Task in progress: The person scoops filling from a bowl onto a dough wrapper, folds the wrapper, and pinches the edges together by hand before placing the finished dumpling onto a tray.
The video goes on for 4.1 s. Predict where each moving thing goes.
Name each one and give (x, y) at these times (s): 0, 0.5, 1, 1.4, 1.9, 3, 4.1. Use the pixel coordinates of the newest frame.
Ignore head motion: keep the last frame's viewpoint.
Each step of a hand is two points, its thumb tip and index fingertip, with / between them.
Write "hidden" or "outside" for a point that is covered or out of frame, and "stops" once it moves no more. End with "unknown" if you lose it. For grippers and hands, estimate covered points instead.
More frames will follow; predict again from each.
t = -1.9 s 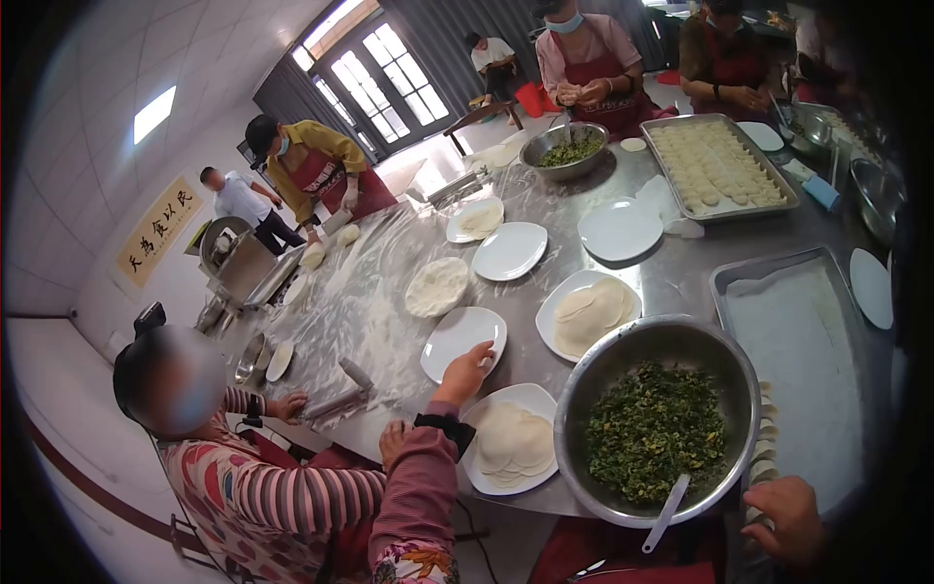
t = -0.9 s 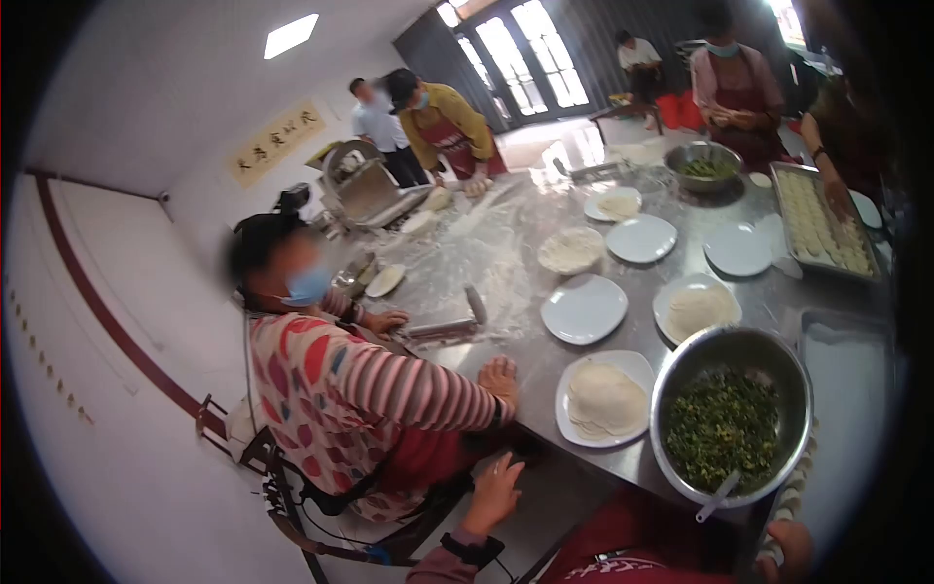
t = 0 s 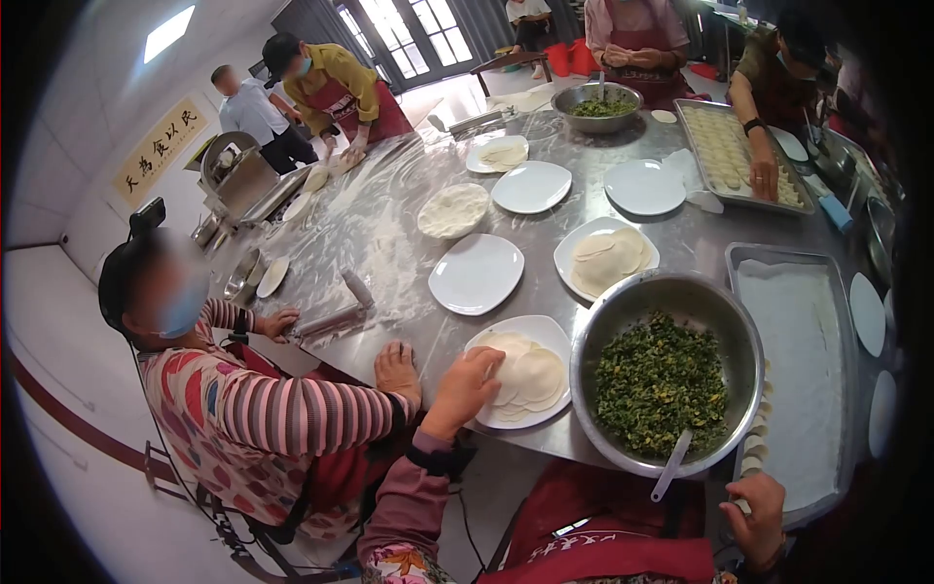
metal filling spatula: (671, 464) (672, 465) (704, 444) (728, 426) hidden (732, 403) (731, 399)
round dough wrapper / dumpling: hidden (506, 375) (555, 432) (589, 436) (586, 419) (658, 410) (585, 402)
left hand: (498, 384)/(502, 356) (491, 380)/(489, 368) (542, 434)/(548, 416) (584, 429)/(590, 410) (573, 435)/(579, 402) (630, 403)/(652, 388) (545, 406)/(570, 387)
right hand: (718, 512)/(733, 495) (677, 510)/(684, 474) (682, 485)/(685, 476) (740, 424)/(739, 419) (759, 372)/(757, 365) (778, 400)/(765, 395) (756, 398)/(746, 393)

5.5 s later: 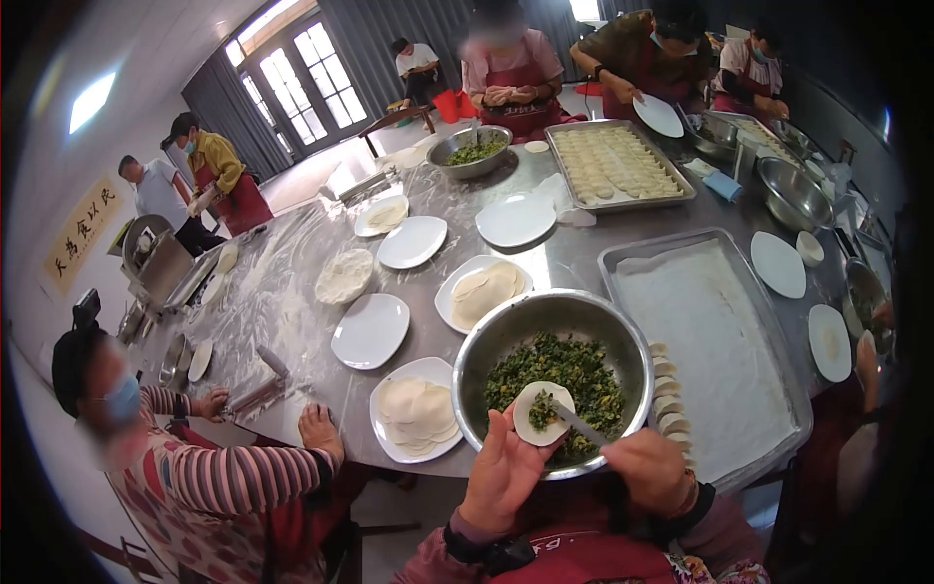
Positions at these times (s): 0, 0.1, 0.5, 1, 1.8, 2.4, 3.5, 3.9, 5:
metal filling spatula: (581, 425) (572, 435) (575, 419) (574, 431) (616, 416) (629, 417) stops
round dough wrapper / dumpling: (543, 412) (536, 414) (526, 420) (529, 424) (534, 448) (551, 457) (558, 447) (557, 455) (556, 467)
left hand: (491, 410)/(537, 390) (483, 412)/(532, 392) (474, 419)/(522, 398) (476, 422)/(526, 402) (484, 438)/(529, 424) (555, 477)/(558, 437) (556, 459)/(550, 429) (562, 468)/(556, 440) (565, 478)/(569, 451)
right hand: (616, 464)/(608, 451) (602, 477)/(589, 466) (629, 416)/(615, 410) (624, 419)/(611, 415) (628, 445)/(626, 417) (566, 460)/(572, 452) (579, 457)/(587, 442) (580, 460)/(588, 442) (580, 463)/(587, 452)

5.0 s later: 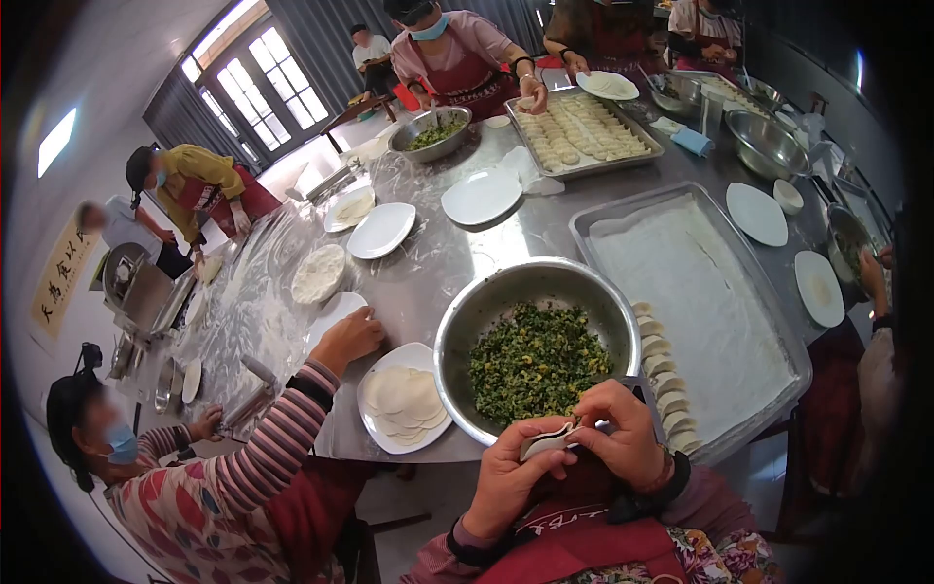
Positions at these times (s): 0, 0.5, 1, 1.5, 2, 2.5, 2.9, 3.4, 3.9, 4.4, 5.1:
left hand: (558, 451)/(559, 423) (555, 451)/(560, 427) (551, 447)/(549, 416) (563, 446)/(558, 407) (549, 450)/(554, 418) (536, 441)/(537, 409) (544, 444)/(545, 417) (551, 452)/(551, 421) (540, 442)/(536, 408) (553, 452)/(547, 412) (537, 458)/(528, 416)
right hand: (572, 434)/(577, 422) (569, 446)/(575, 434) (569, 441)/(574, 430) (572, 434)/(579, 422) (558, 439)/(564, 431) (553, 440)/(560, 432) (556, 438)/(562, 428) (556, 440)/(561, 430) (549, 437)/(554, 427) (554, 437)/(558, 426) (536, 457)/(525, 428)

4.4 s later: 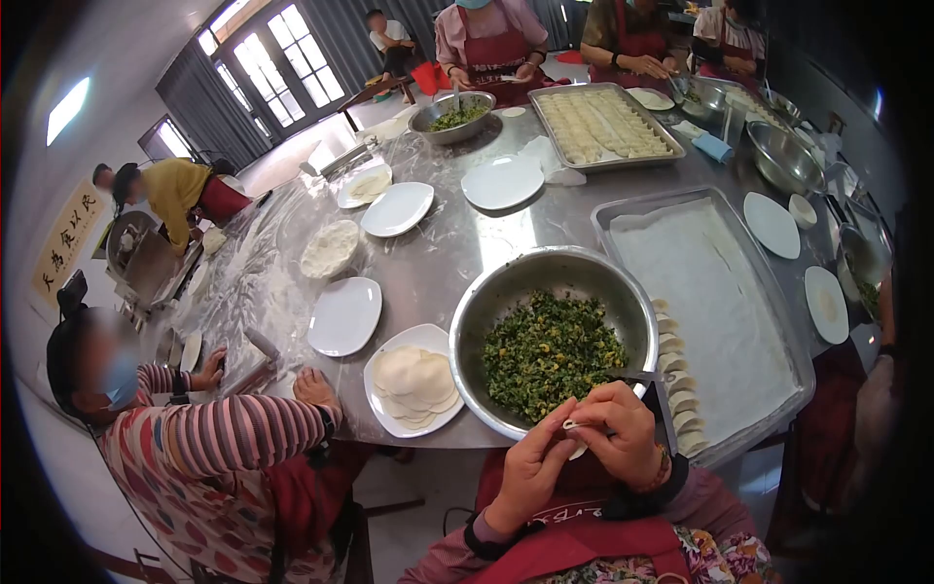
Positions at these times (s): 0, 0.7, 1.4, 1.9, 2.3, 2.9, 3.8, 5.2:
left hand: (571, 442)/(567, 401) (556, 447)/(548, 403) (563, 449)/(559, 428) (564, 459)/(553, 413) (526, 436)/(553, 405) (519, 438)/(565, 411) (517, 425)/(563, 409) (544, 425)/(574, 438)
right hand: (574, 426)/(580, 415) (557, 446)/(549, 415) (559, 451)/(550, 448) (563, 439)/(559, 431) (569, 423)/(562, 410) (582, 428)/(569, 408) (568, 437)/(556, 416) (553, 471)/(551, 463)

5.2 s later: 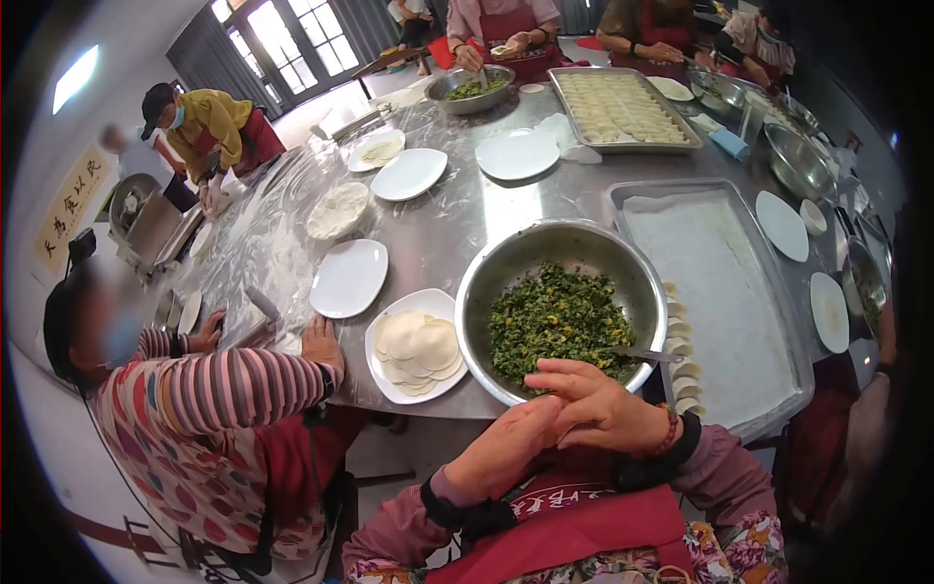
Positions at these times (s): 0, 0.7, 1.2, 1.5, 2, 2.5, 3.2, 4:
round dough wrapper / dumpling: hidden (578, 405) (587, 413) (599, 414) (723, 271) (663, 266) stops
left hand: (551, 397)/(580, 413) (533, 379)/(583, 370) (529, 385)/(585, 371) (533, 385)/(586, 366) (541, 354)/(570, 346) (458, 369)/(482, 362) (442, 378)/(462, 366) (413, 346)/(395, 328)
right hand: (558, 445)/(556, 436) (580, 406)/(571, 395) (593, 404)/(584, 385) (593, 413)/(591, 381) (720, 266)/(708, 256) (654, 261)/(650, 256) (652, 269)/(646, 266) (677, 277)/(671, 261)

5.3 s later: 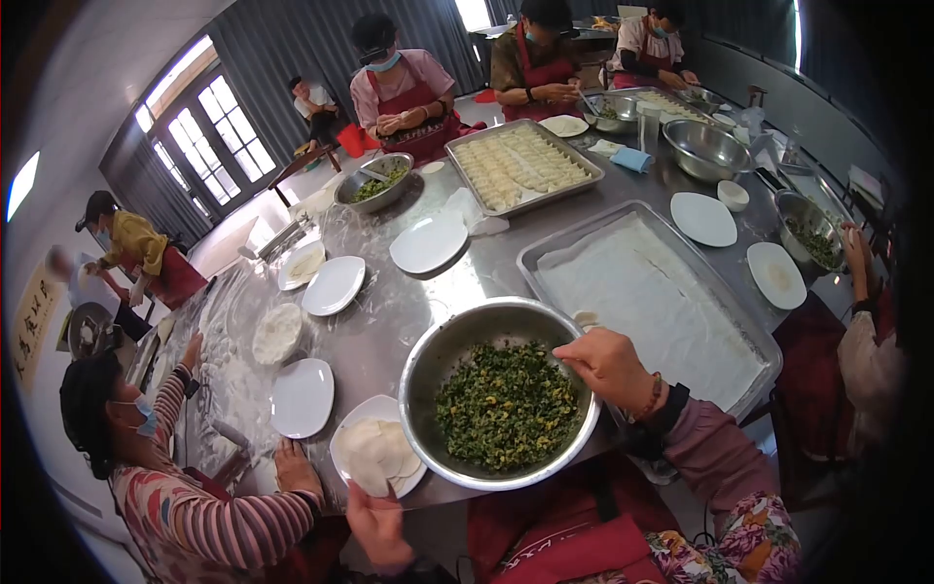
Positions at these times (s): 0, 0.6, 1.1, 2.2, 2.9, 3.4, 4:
metal filling spatula: (555, 358) (573, 407) (570, 392) (586, 376) (590, 396) (556, 416) (568, 384)
round dough wrapper: (369, 470) (453, 469) (454, 458) (460, 455) (473, 463) (511, 435) (483, 454)
left hand: (345, 478)/(358, 459) (435, 479)/(441, 457) (412, 474)/(437, 445) (411, 466)/(447, 440) (430, 471)/(455, 448) (460, 438)/(501, 415) (431, 462)/(466, 436)
right hand: (569, 360)/(562, 350) (586, 400)/(578, 401) (595, 364)/(583, 369) (611, 369)/(602, 363) (612, 372)/(604, 376) (602, 417)/(592, 411) (615, 362)/(600, 367)

